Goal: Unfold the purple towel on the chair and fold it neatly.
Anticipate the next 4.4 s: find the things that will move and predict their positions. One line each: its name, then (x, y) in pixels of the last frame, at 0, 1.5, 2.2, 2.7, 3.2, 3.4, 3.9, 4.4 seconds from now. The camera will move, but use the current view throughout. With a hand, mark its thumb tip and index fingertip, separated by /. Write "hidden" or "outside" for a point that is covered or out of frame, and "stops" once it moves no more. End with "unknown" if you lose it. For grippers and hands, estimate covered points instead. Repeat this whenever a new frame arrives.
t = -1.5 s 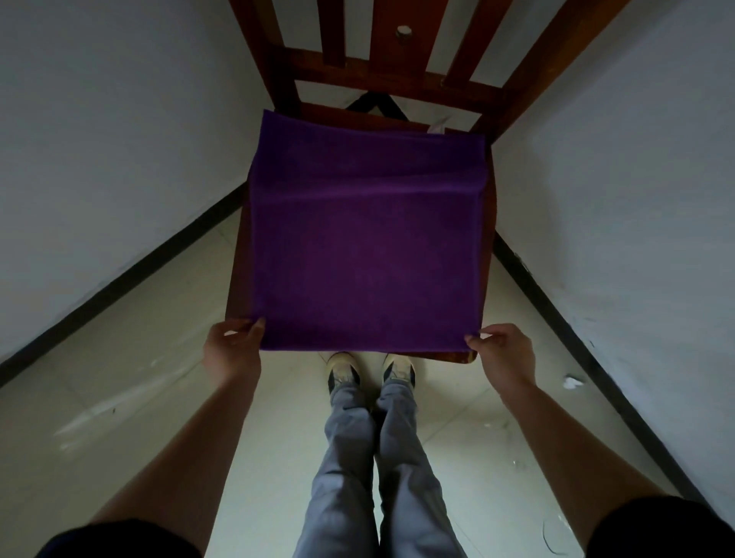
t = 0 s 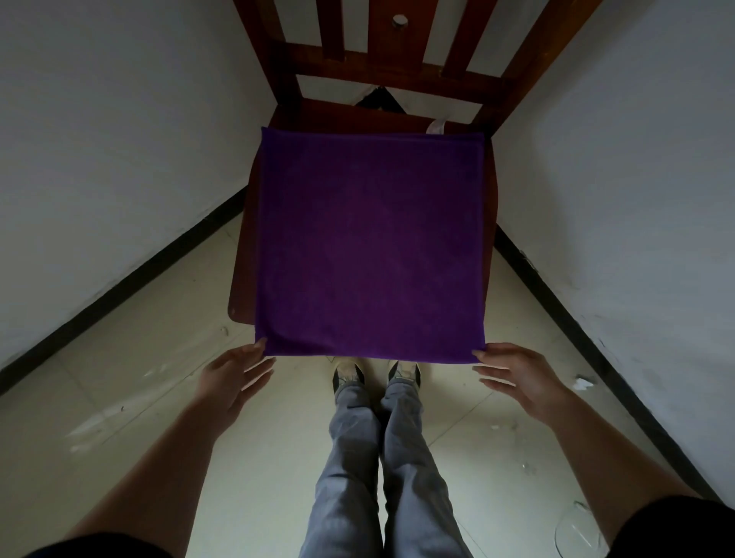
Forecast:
purple towel: (371, 244) (376, 208) (377, 211) (378, 231) (382, 246) (368, 243) (325, 225) (319, 246)
left hand: (262, 347)/(267, 347) (263, 161)/(252, 161) (280, 239)/(264, 254) (274, 265)/(269, 274) (273, 286)/(263, 280) (265, 279)/(266, 265) (244, 263)/(278, 268) (277, 259)/(283, 273)
right hand: (476, 357)/(474, 348) (498, 172)/(499, 168) (478, 234)/(480, 244) (478, 270)/(485, 279) (475, 259)/(483, 255) (432, 241)/(439, 236) (280, 251)/(293, 254) (342, 242)/(339, 246)

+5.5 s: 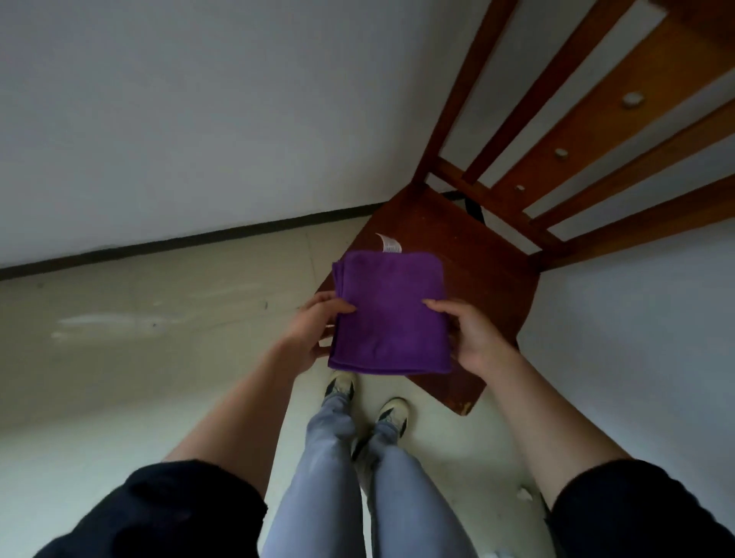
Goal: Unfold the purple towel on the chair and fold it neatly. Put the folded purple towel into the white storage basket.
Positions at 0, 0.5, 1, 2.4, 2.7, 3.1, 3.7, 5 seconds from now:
purple towel: (390, 312) (325, 490) outside hidden hidden hidden hidden hidden
left hand: (354, 314)/(351, 301) (271, 549)/(259, 521) outside unknown
right hand: (420, 306)/(421, 299) (365, 439)/(360, 435) outside unknown

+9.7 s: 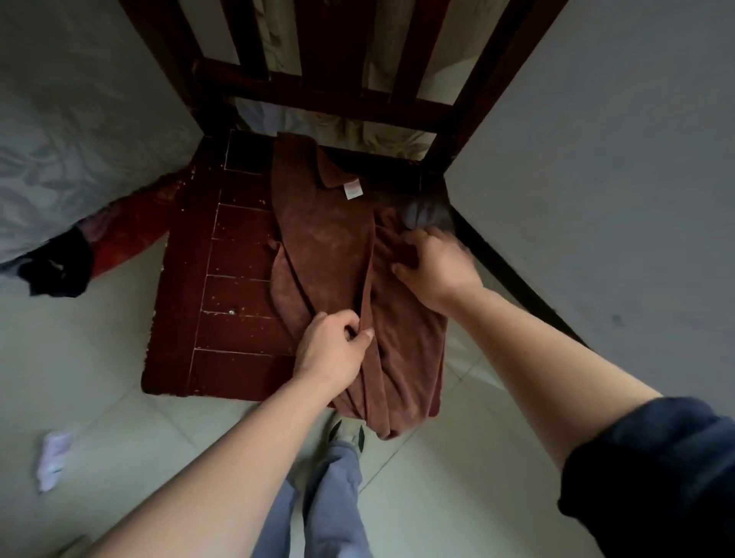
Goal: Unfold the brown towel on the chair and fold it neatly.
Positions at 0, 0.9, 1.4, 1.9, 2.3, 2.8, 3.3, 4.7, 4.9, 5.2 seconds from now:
brown towel: (356, 282) (307, 299) (209, 361) hidden hidden hidden hidden (313, 336) (316, 327) (317, 307)
left hand: (371, 328)/(359, 339) (199, 368)/(205, 363) outside unknown
right hand: (396, 261)/(406, 240) (417, 321)/(416, 345) (604, 221)/(583, 278) unknown

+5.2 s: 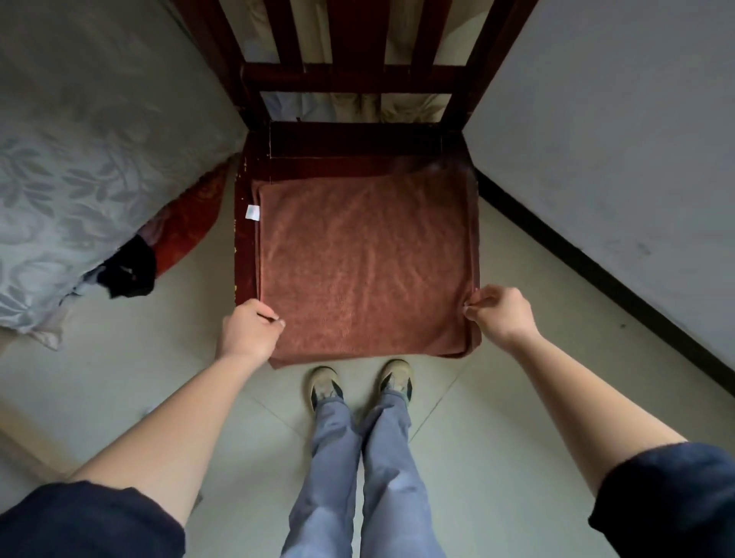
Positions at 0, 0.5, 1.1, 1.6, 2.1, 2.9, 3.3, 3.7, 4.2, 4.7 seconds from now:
brown towel: (367, 268) (366, 268) (364, 267) (362, 267) (364, 268) (360, 249) (357, 247) (358, 248) (361, 257) (366, 270)
left hand: (283, 319)/(279, 317) (279, 205)/(267, 201) (285, 197)/(268, 189) (262, 185)/(255, 190) (270, 189)/(258, 185) (272, 196)/(264, 182) (265, 336)/(255, 332) (260, 348)/(250, 357) (260, 367)/(249, 366) (246, 370)/(257, 352)
right hand: (469, 312)/(466, 308) (460, 203)/(480, 191) (454, 187)/(457, 185) (456, 173)/(459, 176) (452, 185)/(454, 177) (464, 187)/(461, 185) (457, 330)/(464, 322) (453, 352)/(460, 356) (465, 356)/(481, 358) (500, 360)/(487, 347)

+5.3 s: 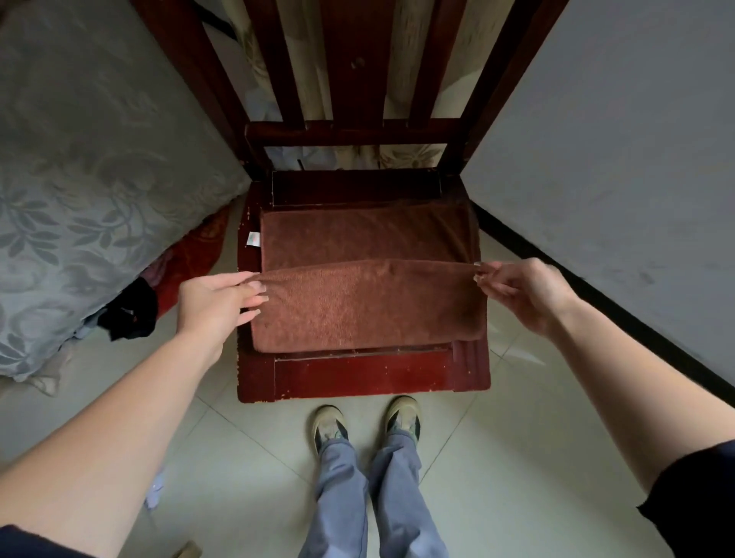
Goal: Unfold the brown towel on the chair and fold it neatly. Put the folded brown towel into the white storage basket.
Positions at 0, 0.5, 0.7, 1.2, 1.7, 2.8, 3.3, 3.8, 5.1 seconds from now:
brown towel: (370, 282) (370, 263) (370, 257) (365, 261) (368, 273) (361, 328) (325, 320) (322, 328) (329, 517)
left hand: (257, 287)/(255, 273) (257, 229)/(257, 223) (259, 213)/(258, 207) (270, 302)/(259, 310) (270, 318)/(266, 322) (281, 351)/(288, 328) (256, 332)/(284, 328) (284, 336)/(283, 341) outside/(253, 491)
right hand: (488, 281)/(478, 271) (482, 223)/(483, 218) (479, 205)/(481, 201) (468, 286)/(480, 290) (471, 307)/(481, 315) (418, 337)/(411, 309) (296, 348)/(305, 286) (317, 335)/(307, 317) (383, 494)/(394, 469)

